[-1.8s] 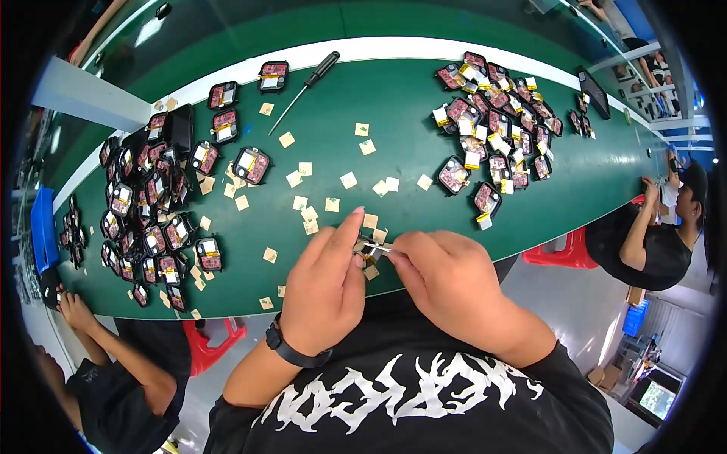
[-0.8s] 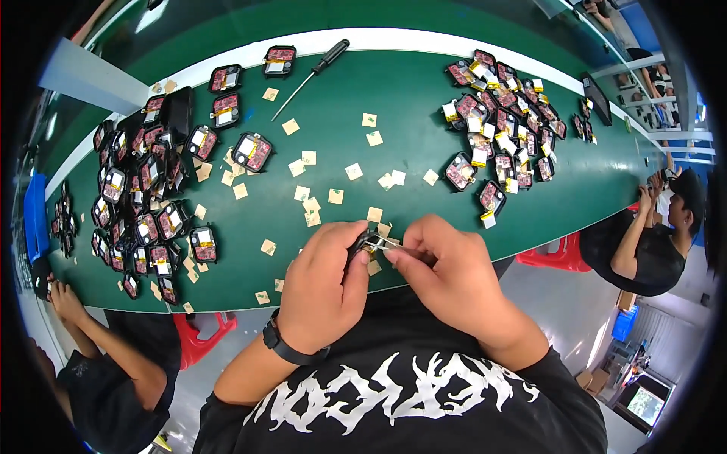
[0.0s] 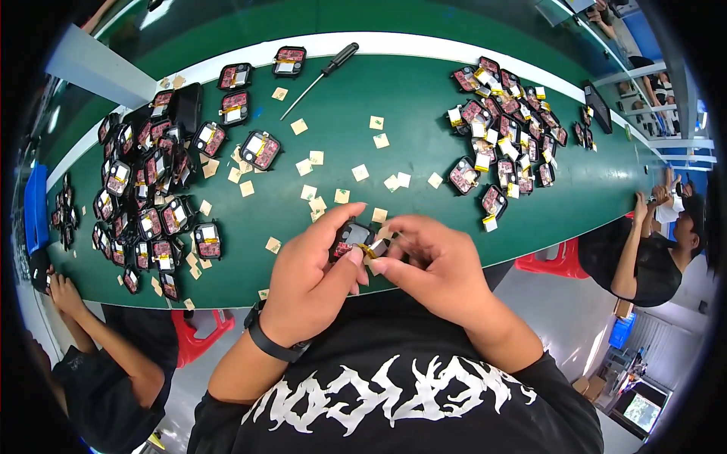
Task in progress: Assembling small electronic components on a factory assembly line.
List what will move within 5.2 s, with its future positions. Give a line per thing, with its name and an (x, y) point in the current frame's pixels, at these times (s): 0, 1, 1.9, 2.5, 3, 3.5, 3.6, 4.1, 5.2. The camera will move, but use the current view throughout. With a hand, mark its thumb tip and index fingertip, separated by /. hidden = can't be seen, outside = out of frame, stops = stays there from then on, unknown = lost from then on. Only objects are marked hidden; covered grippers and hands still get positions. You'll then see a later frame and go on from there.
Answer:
black watch case with red circuit board: (354, 239) (360, 238) (368, 242) (357, 245) (344, 260) (337, 259) (335, 259) (275, 244) hidden
black watch case with red circuit board: (493, 202) (493, 202) (493, 202) (493, 202) (493, 202) (493, 202) (495, 199) (468, 199) (348, 263)
left hand: (354, 251)/(360, 210) (350, 249)/(369, 218) (357, 257)/(375, 219) (357, 255)/(360, 222) (330, 277)/(342, 240) (316, 276)/(334, 237) (311, 275)/(332, 239) (267, 262)/(275, 227) (345, 274)/(355, 233)
right hand: (379, 261)/(383, 233) (382, 250)/(386, 246) (377, 247)/(387, 237) (368, 248)/(371, 240) (438, 232)/(445, 228) (492, 220)/(503, 218) (496, 218)/(509, 212) (475, 222)/(484, 203) (375, 290)/(378, 262)

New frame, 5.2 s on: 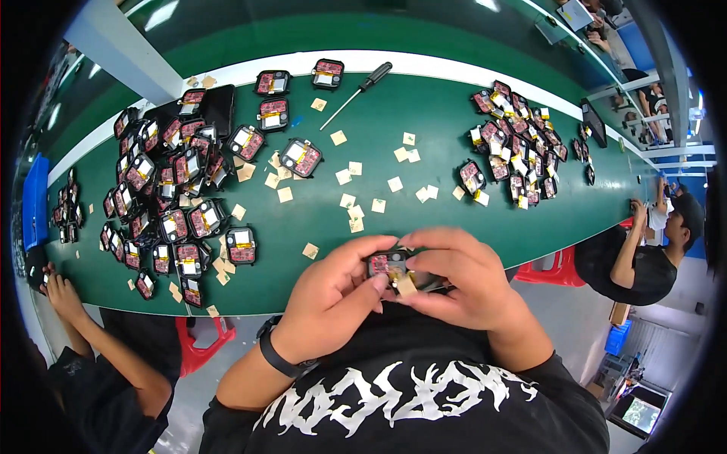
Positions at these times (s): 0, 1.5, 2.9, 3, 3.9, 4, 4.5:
metal tweezers: hidden (412, 254) (425, 253) (427, 253) (413, 264) (411, 268) (415, 259)
black watch case with red circuit board: (389, 267) (378, 256) (367, 254) stops
left hand: (381, 278)/(388, 241) (369, 270)/(381, 229) (366, 264)/(365, 241) stops
right hand: (408, 292)/(416, 265) (424, 261)/(424, 243) (394, 268)/(396, 261) (394, 266)/(397, 261) (394, 263)/(391, 255) (395, 263)/(391, 253) (385, 260)/(383, 259)

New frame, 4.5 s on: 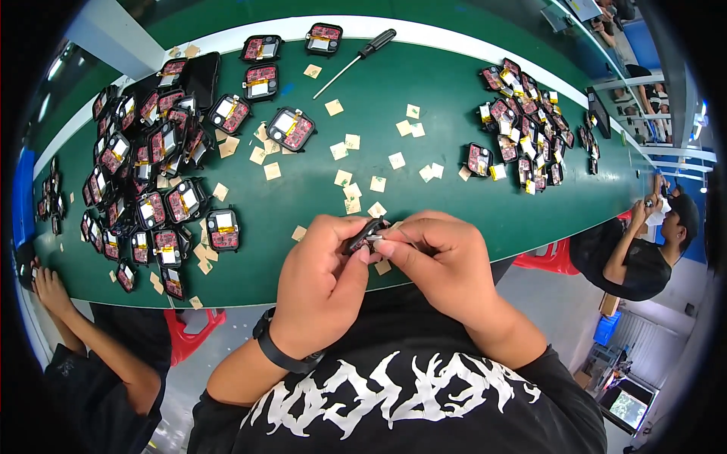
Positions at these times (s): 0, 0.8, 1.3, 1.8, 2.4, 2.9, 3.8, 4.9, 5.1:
metal tweezers: (418, 245) (405, 273) (396, 294) (366, 308) (334, 333) (402, 278) (464, 210) (476, 208) (438, 252)
black watch case with red circuit board: (365, 236) (368, 237) (367, 261) (338, 271) (287, 294) (284, 294) (137, 229) hidden hidden
black watch case with red circuit board: (477, 160) (477, 160) (477, 160) (477, 160) (477, 160) (477, 160) (471, 164) (467, 194) (420, 232)
left hand: (359, 253)/(363, 227) (360, 243)/(368, 217) (344, 272)/(369, 228) (325, 281)/(351, 244) (272, 298)/(299, 256) (298, 298)/(298, 259) (147, 227)/(135, 203) (395, 247)/(395, 211) (411, 243)/(411, 203)
right hand: (385, 245)/(382, 244) (386, 232)/(380, 220) (407, 272)/(391, 259) (379, 285)/(360, 268) (329, 325)/(295, 287) (368, 285)/(359, 268) (466, 209)/(464, 182) (460, 221)/(464, 174) (429, 265)/(434, 219)

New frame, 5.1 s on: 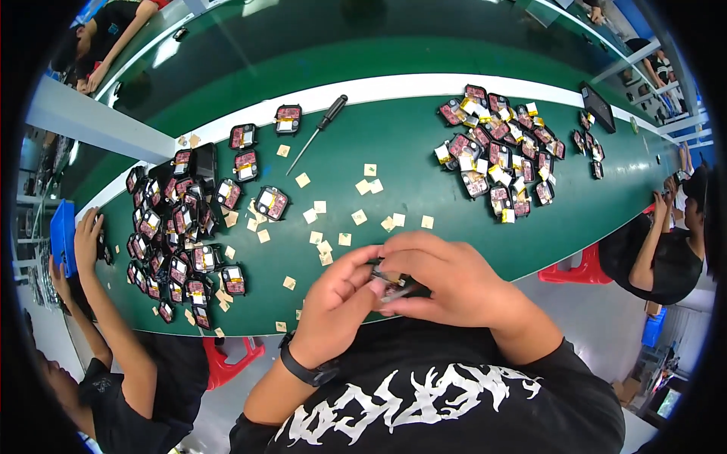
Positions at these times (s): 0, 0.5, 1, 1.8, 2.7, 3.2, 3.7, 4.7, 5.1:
metal tweezers: (400, 293) (432, 273) (399, 275) (416, 286) (397, 269) (406, 247) (411, 248) hidden hidden
black watch case with red circuit board: (386, 276) (367, 274) (369, 270) (363, 272) (368, 272) (369, 277) (371, 271) (334, 291) (135, 271)
left hand: (380, 285)/(383, 249) (372, 282)/(372, 245) (369, 279)/(368, 244) (367, 275)/(366, 254) (370, 282)/(373, 257) (367, 288)/(373, 256) (371, 287)/(375, 252) (315, 306)/(322, 271) (141, 275)/(130, 260)
right hand: (396, 303)/(391, 265) (405, 277)/(434, 278) (401, 287)/(416, 273) (394, 286)/(410, 262) (386, 282)/(387, 274) (377, 271)/(390, 262) (383, 269)/(384, 269) (398, 284)/(400, 274) (468, 171)/(471, 139)

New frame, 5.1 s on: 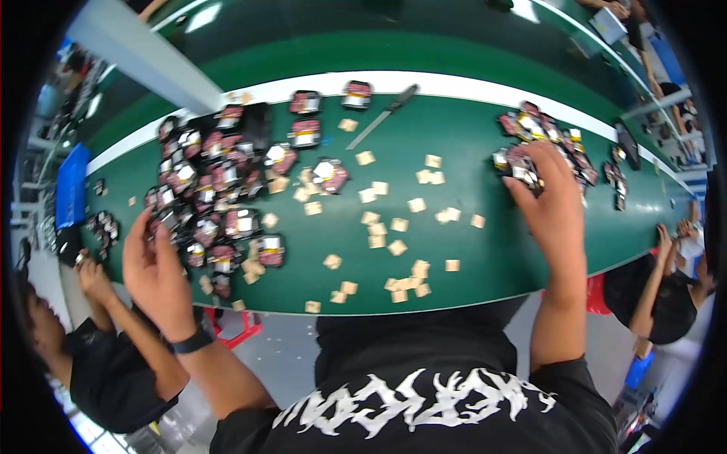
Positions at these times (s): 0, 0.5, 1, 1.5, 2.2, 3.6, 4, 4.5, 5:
metal tweezers: hidden (518, 185) (494, 227) (464, 273) (427, 269) (436, 272) hidden hidden hidden
black watch case with red circuit board: (153, 225) (176, 211) hidden hidden hidden hidden hidden hidden hidden
black watch case with red circuit board: (519, 161) (512, 172) (404, 279) (395, 267) (403, 265) (388, 263) (393, 262) (397, 265) (392, 269)
left hand: (160, 230)/(150, 212) (181, 211)/(162, 191) (399, 288)/(411, 250) (395, 279)/(402, 242) (395, 277)/(405, 243) (384, 269)/(396, 246) (387, 269)/(400, 244) (386, 281)/(399, 244) (391, 280)/(402, 246)
right hand: (517, 181)/(526, 151) (512, 193)/(517, 179) (435, 290)/(426, 279) (440, 279)/(455, 278) (419, 279)/(427, 284) (417, 280)/(416, 269) (409, 274)/(407, 271) (403, 259)/(410, 257) (399, 265)/(406, 262)

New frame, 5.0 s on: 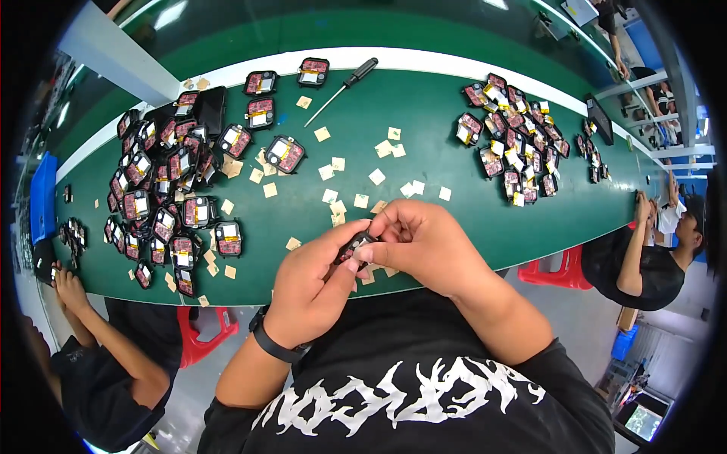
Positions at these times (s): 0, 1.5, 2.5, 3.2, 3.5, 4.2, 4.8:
metal tweezers: hidden hidden (414, 232) (397, 258) (396, 251) (387, 261) (378, 270)
black watch case with red circuit board: (356, 250) (151, 207) hidden hidden hidden hidden hidden
black watch case with red circuit board: (468, 129) (435, 173) (355, 247) (362, 246) (353, 246) (347, 240) (347, 242)
left hand: (356, 262)/(365, 225) (153, 220)/(140, 193) (360, 260)/(361, 225) (353, 259)/(354, 236) (354, 258)/(349, 240) (350, 250)/(351, 234) (351, 248)/(352, 233)
right hand: (363, 246)/(371, 242) (421, 198)/(444, 159) (401, 254)/(411, 240) (392, 265)/(404, 252) (378, 261)/(395, 258) (378, 264)/(396, 255) (374, 268)/(370, 248)

